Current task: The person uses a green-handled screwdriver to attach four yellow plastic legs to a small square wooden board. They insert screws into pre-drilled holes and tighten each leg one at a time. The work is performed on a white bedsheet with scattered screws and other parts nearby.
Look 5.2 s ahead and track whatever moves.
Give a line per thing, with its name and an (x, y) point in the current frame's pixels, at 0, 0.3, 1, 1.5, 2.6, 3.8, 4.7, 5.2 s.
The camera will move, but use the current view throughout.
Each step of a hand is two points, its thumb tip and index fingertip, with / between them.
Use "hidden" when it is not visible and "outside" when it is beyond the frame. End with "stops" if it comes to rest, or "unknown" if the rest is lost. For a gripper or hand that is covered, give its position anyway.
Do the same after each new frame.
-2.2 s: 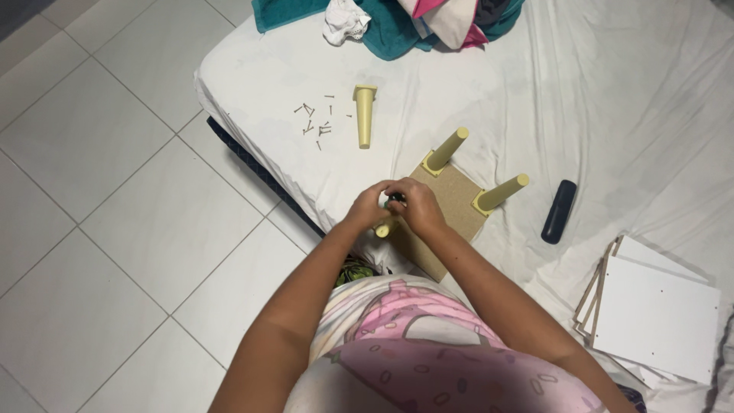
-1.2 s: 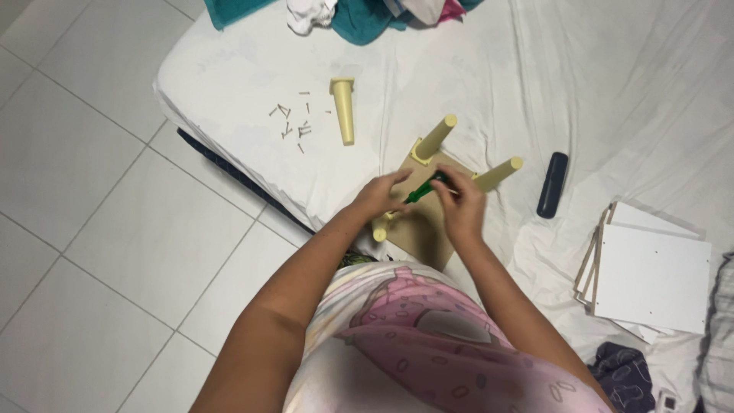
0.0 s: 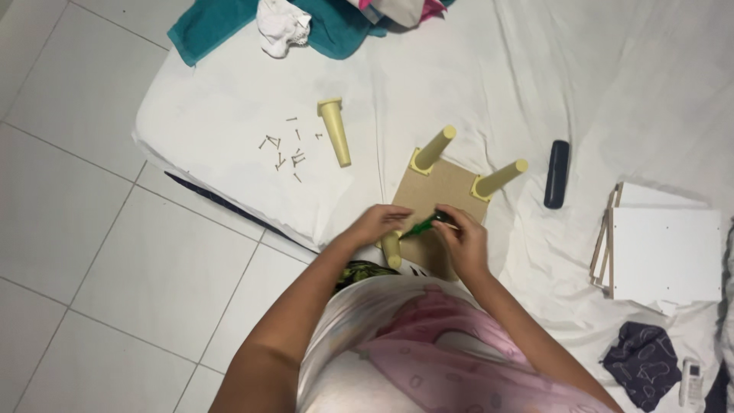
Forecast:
green-handled screwdriver: (422, 226) (434, 222) (438, 224) (435, 227) (423, 227) (427, 227) (427, 223) (420, 219)
left hand: (399, 226)/(410, 212) (422, 230)/(427, 216) (422, 232)/(425, 219) (420, 233)/(423, 223) (422, 234)/(431, 221) (433, 235)/(433, 210) (429, 226)/(423, 215) (422, 216)/(426, 204)
right hand: (436, 225)/(439, 209) (436, 227)/(439, 211) (438, 230)/(440, 213) (435, 233)/(436, 216) (434, 239)/(428, 223) (443, 229)/(427, 229) (424, 229)/(439, 222) (436, 227)/(428, 234)

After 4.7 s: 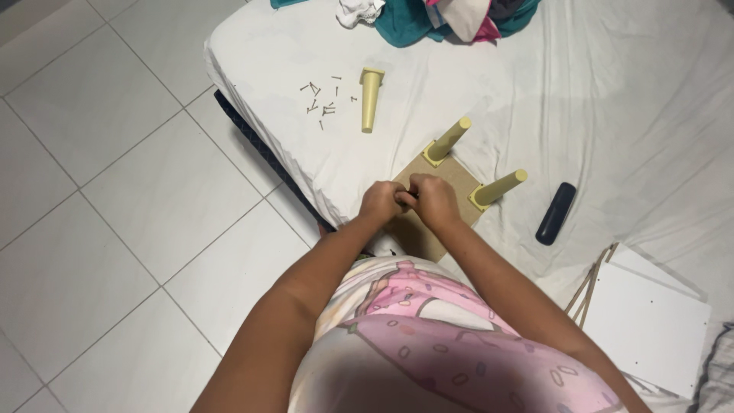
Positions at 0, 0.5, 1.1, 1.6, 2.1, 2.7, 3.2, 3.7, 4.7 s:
green-handled screwdriver: (406, 197) (401, 195) (410, 184) (407, 183) (414, 186) (414, 190) (412, 186) (414, 196) (491, 196)
left hand: (408, 206)/(406, 194) (405, 199)/(411, 189) (414, 204)/(410, 179) (406, 187)/(399, 185) (409, 194)/(411, 178) (415, 203)/(416, 169) (420, 201)/(412, 183) (414, 207)/(412, 192) (395, 209)/(396, 205)
right hand: (401, 197)/(416, 194) (412, 199)/(403, 200) (407, 191)/(415, 182) (403, 189)/(417, 183) (420, 193)/(407, 185) (415, 198)/(409, 188) (406, 194)/(418, 190) (405, 204)/(412, 190) (522, 186)/(527, 177)

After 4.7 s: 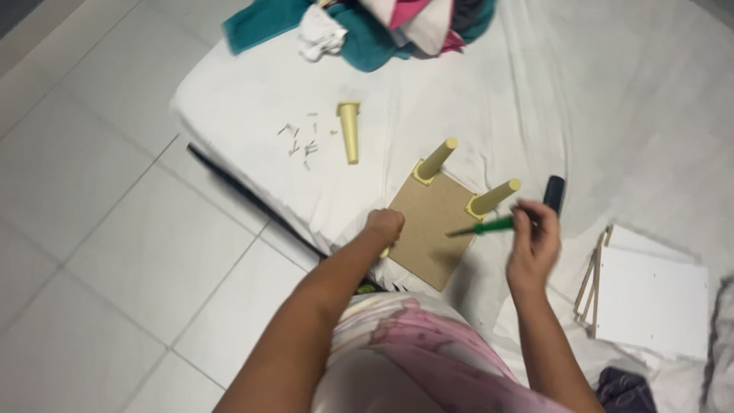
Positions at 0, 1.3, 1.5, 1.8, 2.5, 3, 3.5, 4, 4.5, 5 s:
green-handled screwdriver: (491, 226) (417, 231) (417, 235) (424, 229) (379, 229) (378, 229) (379, 229) (376, 238) (379, 231) (372, 238)
left hand: (395, 235)/(395, 231) (322, 166)/(317, 167) (306, 165)/(300, 168) (303, 187)/(303, 188) (378, 240)/(381, 226) stops
right hand: (520, 212)/(523, 202) (428, 240)/(434, 231) (425, 242)/(432, 233) (434, 237)/(442, 231) (372, 233)/(375, 225) (371, 232)/(373, 224) (373, 233)/(376, 224) (379, 246)/(380, 238) (373, 236)/(375, 229) (375, 246)/(370, 240)

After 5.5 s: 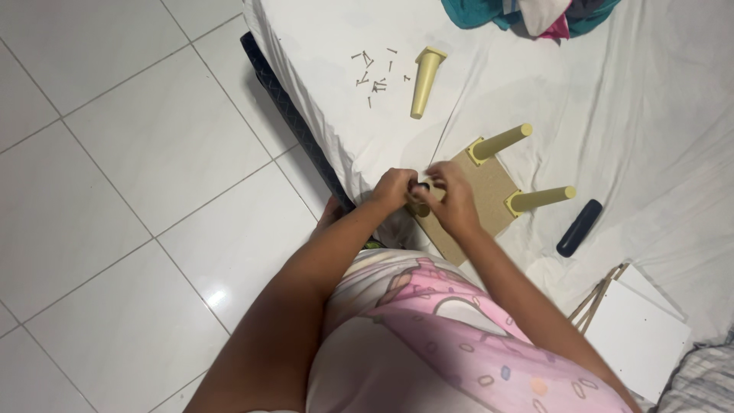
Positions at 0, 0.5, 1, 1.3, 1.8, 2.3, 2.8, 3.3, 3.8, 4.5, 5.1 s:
left hand: (419, 201)/(413, 186) (419, 202)/(427, 181) (419, 193)/(420, 177) (421, 199)/(420, 177) (417, 197)/(410, 185) (417, 199)/(419, 184) (423, 204)/(425, 178) (423, 194)/(421, 187) (419, 200)/(418, 185) (417, 199)/(414, 190) (417, 203)/(421, 189)
right hand: (412, 197)/(423, 178) (430, 202)/(422, 194) (412, 197)/(425, 179) (421, 197)/(422, 182) (415, 190)/(430, 182) (420, 203)/(423, 182) (426, 196)/(430, 189) (424, 196)/(432, 184) (421, 202)/(430, 181) (422, 202)/(438, 190) (419, 203)/(436, 177)

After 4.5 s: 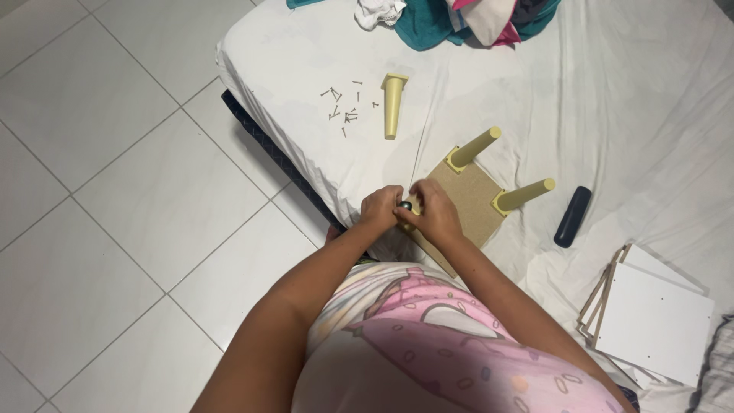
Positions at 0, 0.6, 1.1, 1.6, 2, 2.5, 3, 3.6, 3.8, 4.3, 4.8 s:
green-handled screwdriver: (405, 205) (405, 204) (436, 185) (490, 182) (497, 228) (452, 245) (456, 251) (455, 251) (450, 240) (432, 233) (434, 228)
left hand: (401, 211)/(396, 203) (402, 215)/(404, 201) (433, 200)/(431, 170) (398, 192)/(401, 188) (340, 107)/(343, 112) (379, 171)/(382, 171) (437, 251)/(448, 254) (432, 250)/(442, 253) (428, 245)/(444, 247) (425, 245)/(436, 235) (432, 230)/(428, 223)
right hand: (401, 213)/(414, 199) (397, 214)/(409, 187) (441, 184)/(449, 161) (520, 180)/(532, 167) (510, 233)/(525, 229) (454, 257)/(468, 250) (451, 250)/(463, 248) (447, 250)/(458, 248) (441, 244)/(457, 236) (441, 244)/(438, 228) (433, 233)/(441, 226)

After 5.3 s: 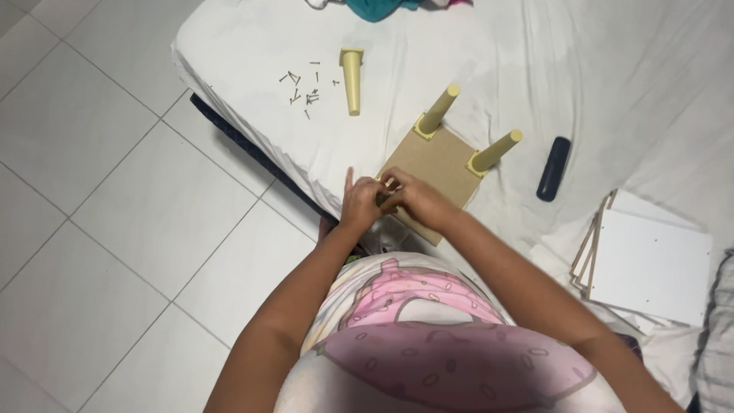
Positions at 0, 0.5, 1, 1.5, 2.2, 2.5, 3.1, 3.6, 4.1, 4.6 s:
green-handled screwdriver: (383, 195) (389, 196) (396, 193) (388, 197) (381, 192) (383, 185) (386, 188) (390, 189) stops
left hand: (391, 208)/(386, 195) (396, 205)/(386, 188) (392, 195)/(388, 188) (398, 209)/(392, 198) (394, 206)/(396, 185) (399, 198)/(386, 189) (393, 198)/(391, 182) (398, 200)/(400, 178) stops
right hand: (388, 213)/(379, 209) (393, 204)/(392, 193) (389, 202)/(396, 185) (404, 202)/(389, 199) (401, 199)/(386, 198) (386, 193)/(394, 181) (398, 197)/(384, 189) (392, 199)/(390, 185) stops

